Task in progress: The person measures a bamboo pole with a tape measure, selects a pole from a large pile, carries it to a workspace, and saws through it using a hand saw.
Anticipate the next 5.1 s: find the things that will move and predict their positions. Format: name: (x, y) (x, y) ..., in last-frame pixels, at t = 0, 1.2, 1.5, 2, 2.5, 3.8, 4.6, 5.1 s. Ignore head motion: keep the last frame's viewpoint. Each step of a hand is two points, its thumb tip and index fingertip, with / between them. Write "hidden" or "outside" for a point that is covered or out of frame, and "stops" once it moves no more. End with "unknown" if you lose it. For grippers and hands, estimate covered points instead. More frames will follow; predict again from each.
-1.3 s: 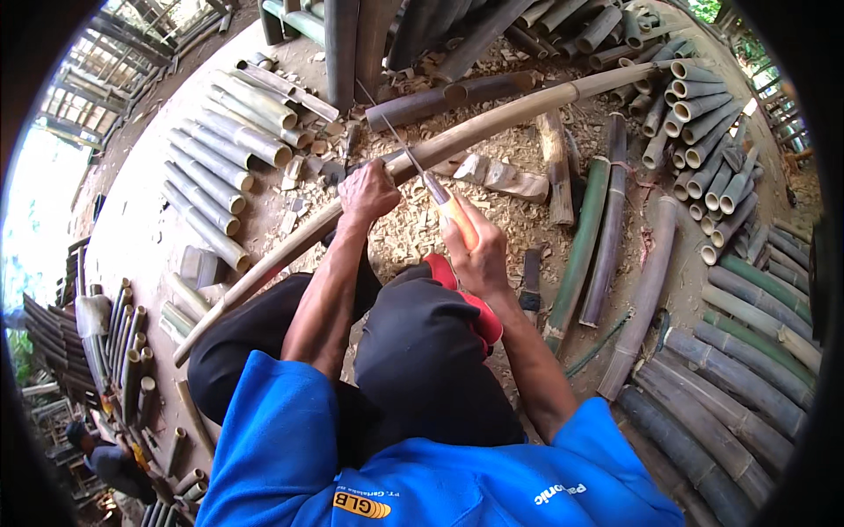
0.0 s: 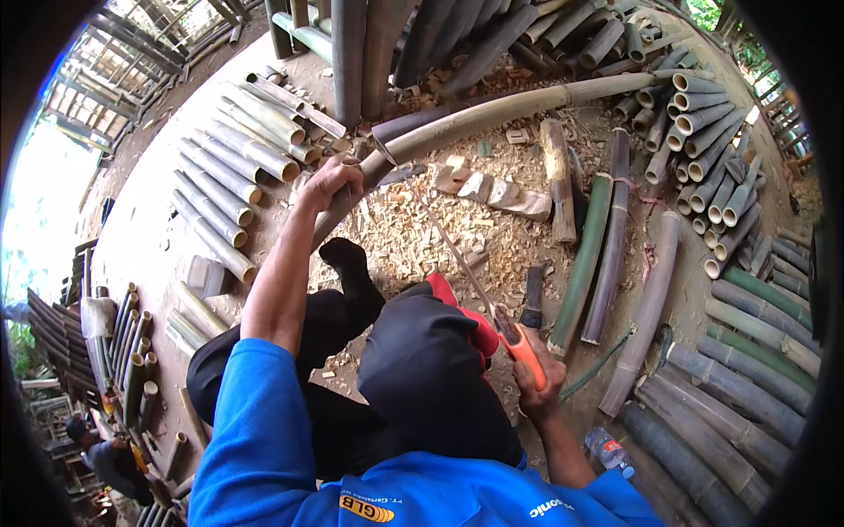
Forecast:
hand saw with orange handle: (481, 292) (608, 240) stops
shorter tan bamboo piece: (338, 208) (386, 94) (502, 69) (673, 237) (711, 167) stops
long tan bamboo pole: (527, 103) (527, 103) (527, 103) (527, 103) (527, 103) (526, 126) (493, 124) (515, 118)
notched wooden block: (491, 191) (491, 191) (491, 191) (491, 191) (491, 191) (491, 191) (432, 145) (440, 149)
pink measuring ribbon: (648, 250) (648, 250) (648, 250) (648, 250) (648, 250) (648, 250) (648, 250) (632, 191)
left hand: (357, 182)/(358, 184) (606, 310)/(619, 299) (587, 396)/(630, 380) (222, 237)/(216, 230) (363, 201)/(358, 181) (421, 209)/(410, 180) (363, 216)/(353, 186) (341, 231)/(330, 203)
right hand: (518, 367)/(524, 336) (550, 244)/(506, 226) (578, 264)/(541, 203) (630, 300)/(652, 289) (634, 196)/(640, 199) (542, 247)/(558, 213) (453, 205)/(476, 185) (638, 199)/(642, 192)

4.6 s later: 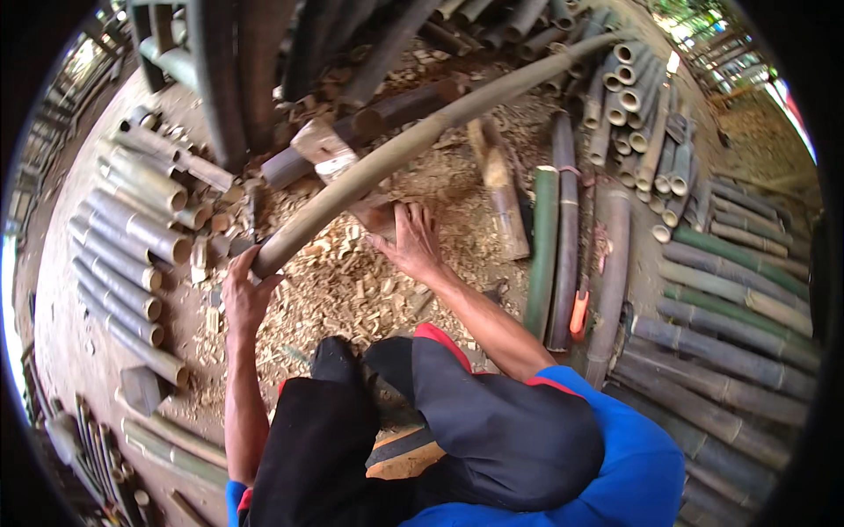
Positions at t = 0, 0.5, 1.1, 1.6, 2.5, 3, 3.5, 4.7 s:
hand saw with orange handle: (583, 283) (583, 283) (583, 283) (583, 283) (577, 294) (582, 312) (712, 343) (571, 327)
long tan bamboo pole: (422, 134) (452, 124) stops
pink measuring ribbon: (583, 187) (578, 177) (598, 168) (596, 189) (569, 223) (578, 224) (542, 217) (366, 334)
left hand: (282, 279)/(260, 245) (262, 308)/(239, 278) (269, 303)/(265, 281) (492, 251)/(497, 193) (495, 215)/(506, 208) (490, 220)/(495, 216) (370, 134)/(388, 114) (347, 313)/(344, 310)
right hand: (382, 236)/(405, 206) (585, 182)/(587, 174) (598, 94)/(598, 94) (499, 219)/(494, 211) (558, 338)/(580, 323) (560, 364)/(571, 337) (701, 433)/(698, 419) (472, 303)/(480, 304)

